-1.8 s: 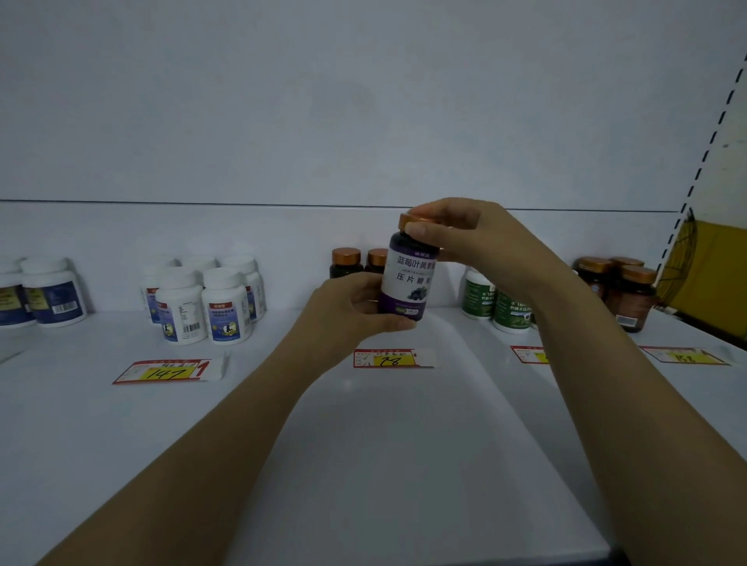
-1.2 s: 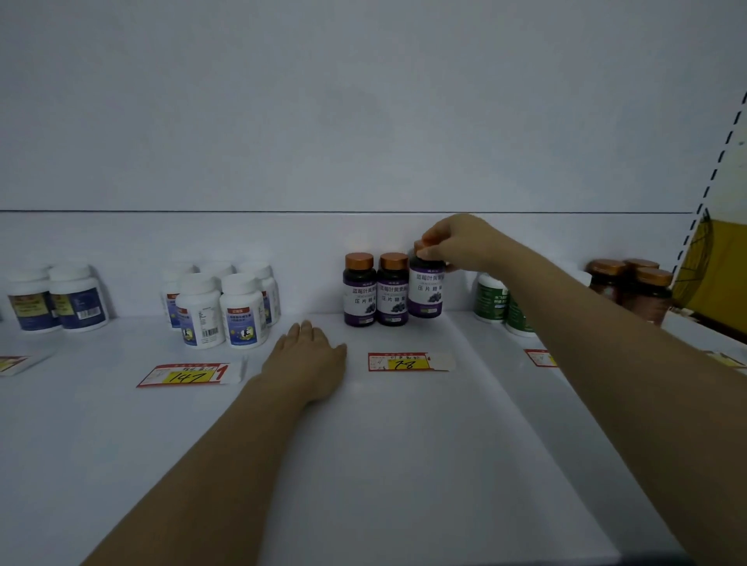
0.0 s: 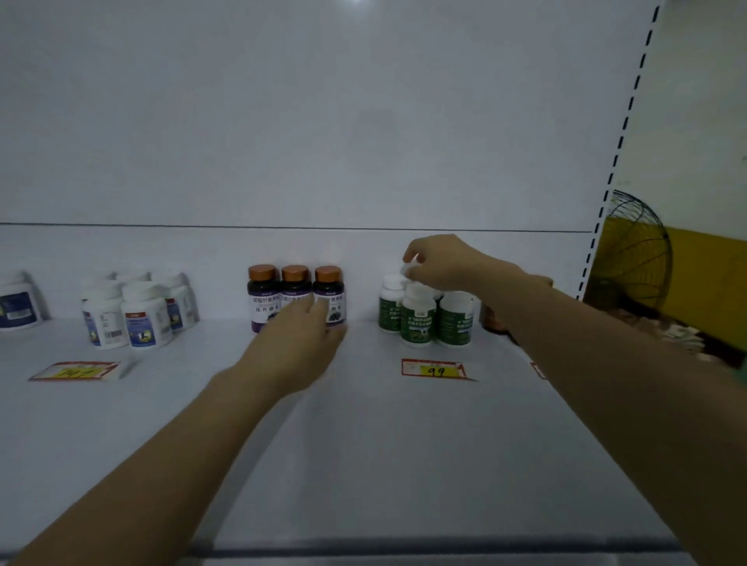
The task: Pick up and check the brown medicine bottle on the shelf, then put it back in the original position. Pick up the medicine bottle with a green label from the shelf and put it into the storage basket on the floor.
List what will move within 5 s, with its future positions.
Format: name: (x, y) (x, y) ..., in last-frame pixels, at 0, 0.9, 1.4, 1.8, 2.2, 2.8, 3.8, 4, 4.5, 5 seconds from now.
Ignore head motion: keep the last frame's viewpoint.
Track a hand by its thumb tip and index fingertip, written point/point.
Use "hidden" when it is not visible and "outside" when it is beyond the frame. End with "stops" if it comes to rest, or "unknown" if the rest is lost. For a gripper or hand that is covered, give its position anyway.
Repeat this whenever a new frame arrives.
white bottle with green label: (418, 313) (411, 277) (421, 290) (421, 286) (422, 284) (414, 291) (426, 291) (429, 301) (415, 314) (128, 310)
left hand: (342, 320)/(331, 321) (432, 345)/(398, 323) (443, 329)/(435, 311) (447, 327)/(440, 315) (423, 315)/(439, 319) (434, 330)/(421, 306) (438, 338)/(414, 308) (415, 348)/(389, 330) (390, 351)/(357, 340) (94, 376)/(55, 361)
right hand: (406, 266)/(403, 255) (411, 240)/(402, 235) (426, 246)/(414, 253) (427, 243)/(411, 252) (428, 240)/(419, 254) (432, 253)/(412, 249) (415, 262)/(414, 241) (417, 280)/(418, 254) (402, 290)/(403, 271) (75, 280)/(98, 253)

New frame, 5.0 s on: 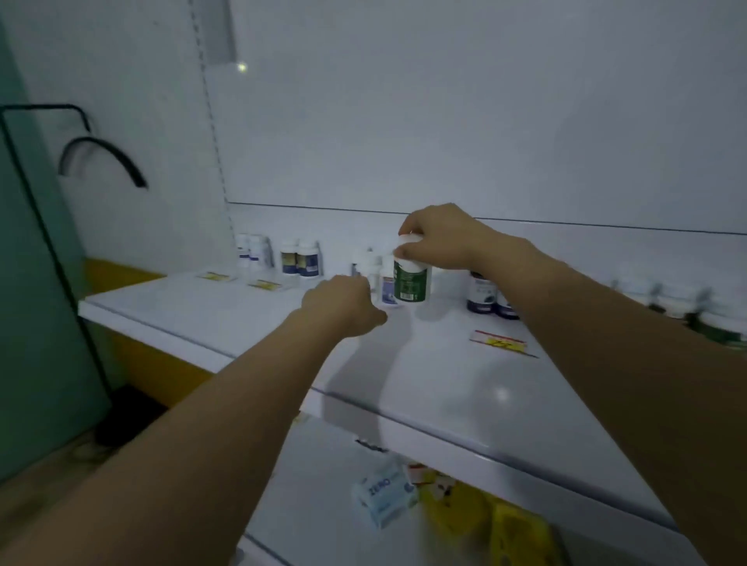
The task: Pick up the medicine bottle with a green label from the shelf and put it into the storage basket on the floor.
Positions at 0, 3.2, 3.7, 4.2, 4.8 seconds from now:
white bottle with green label: (410, 272) hidden (192, 446) (192, 446) hidden

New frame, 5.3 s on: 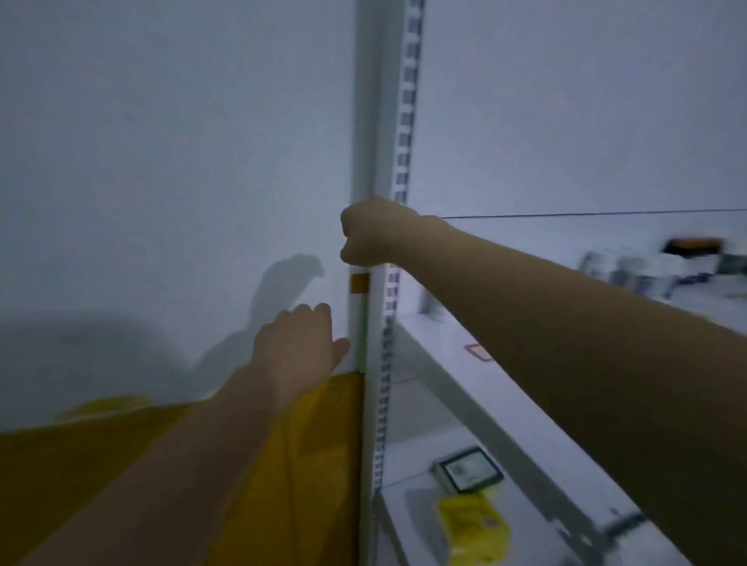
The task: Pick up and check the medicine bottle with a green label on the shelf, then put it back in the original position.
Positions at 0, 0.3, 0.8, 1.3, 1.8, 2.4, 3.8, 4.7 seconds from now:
left hand: (351, 332)/(327, 318) outside/(715, 295) outside outside outside outside outside outside
right hand: (356, 239)/(362, 241) outside outside outside outside outside outside outside

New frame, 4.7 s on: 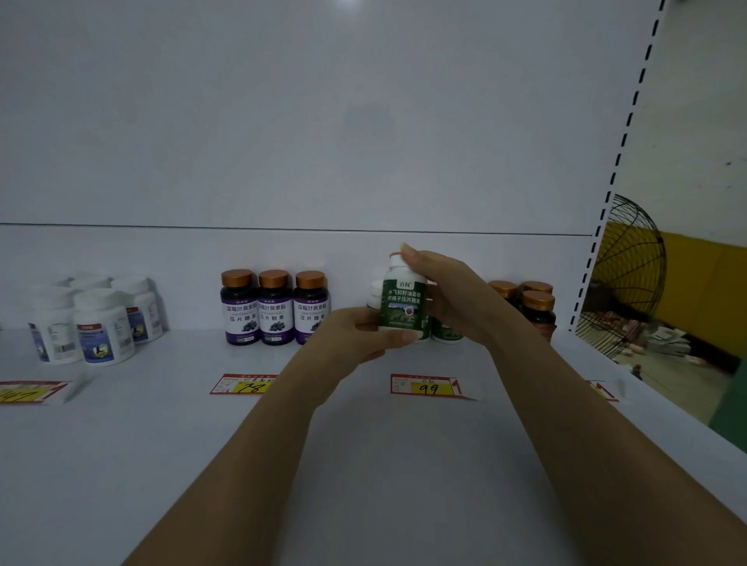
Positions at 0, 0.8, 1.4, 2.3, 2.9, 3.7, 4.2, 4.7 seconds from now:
white bottle with green label: (403, 298) (404, 291) (407, 283) (411, 292) (387, 289) (415, 305) (409, 285) (442, 296)
left hand: (414, 334)/(407, 317) (418, 328)/(397, 304) (422, 326)/(400, 298) (419, 326)/(400, 303) (400, 328)/(379, 289) (414, 298)/(406, 325) (419, 322)/(403, 297) (397, 346)/(381, 319)
right hand: (400, 250)/(387, 268) (408, 250)/(394, 250) (420, 247)/(404, 245) (409, 250)/(399, 247) (386, 276)/(383, 251) (400, 259)/(405, 288) (396, 254)/(418, 245) (436, 265)/(453, 253)

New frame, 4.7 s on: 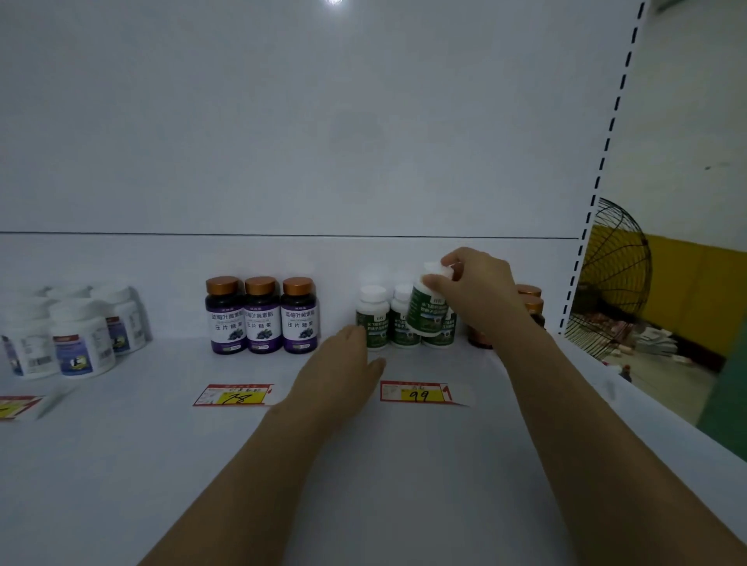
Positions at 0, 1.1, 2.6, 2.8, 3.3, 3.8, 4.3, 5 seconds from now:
white bottle with green label: (430, 301) (429, 338) stops
white bottle with green label: (372, 316) (370, 320) (400, 311) (399, 310) (399, 298) (400, 290) (393, 297) (392, 291)
left hand: (386, 352)/(370, 325) (377, 375)/(356, 346) (415, 358)/(405, 342) (415, 356)/(401, 339) (416, 336)/(395, 311) (416, 329)/(384, 293) (417, 350)/(399, 316) (401, 337)/(386, 297)
right hand: (424, 270)/(441, 257) (360, 295)/(361, 288) (407, 268)/(396, 277) (405, 264)/(394, 275) (392, 255)/(398, 250) (399, 253)/(411, 232) (398, 265)/(393, 260) (390, 281)/(388, 250)

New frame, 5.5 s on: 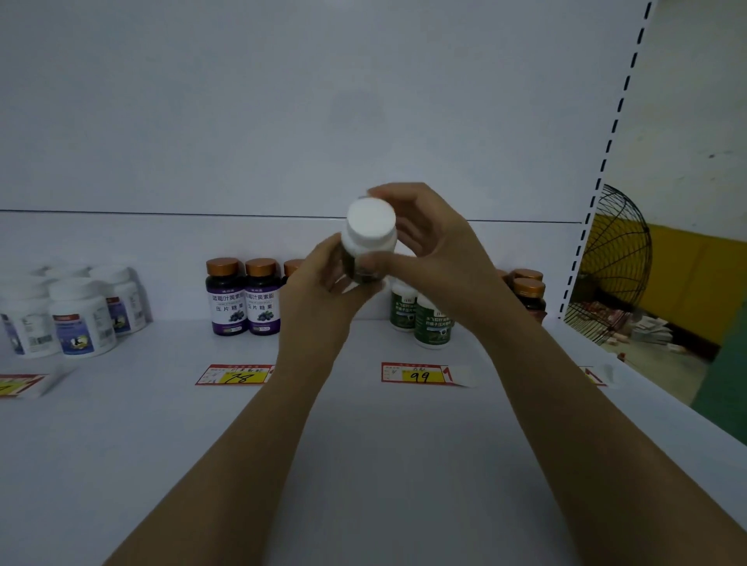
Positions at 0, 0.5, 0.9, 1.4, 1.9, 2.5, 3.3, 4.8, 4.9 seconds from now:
white bottle with green label: (369, 239) (424, 301) (409, 262) (399, 283) (372, 261) (360, 303) (371, 287) stops
white bottle with green label: (403, 306) (403, 306) (403, 306) (403, 306) (403, 306) (403, 306) (396, 281) (411, 291) (413, 289)
left hand: (381, 279)/(354, 233) (415, 271)/(409, 301) (422, 303)/(395, 276) (402, 323)/(381, 282) (377, 336)/(361, 315) (370, 354)/(354, 328) (375, 354)/(360, 328) (424, 328)/(387, 289) (428, 329)/(402, 295)
right hand: (362, 263)/(374, 203) (396, 248)/(407, 280) (397, 233)/(415, 238) (391, 239)/(399, 229) (369, 232)/(370, 215) (362, 281)/(373, 265) (406, 250)/(408, 238) (406, 240)/(409, 241) (417, 245)/(418, 234)

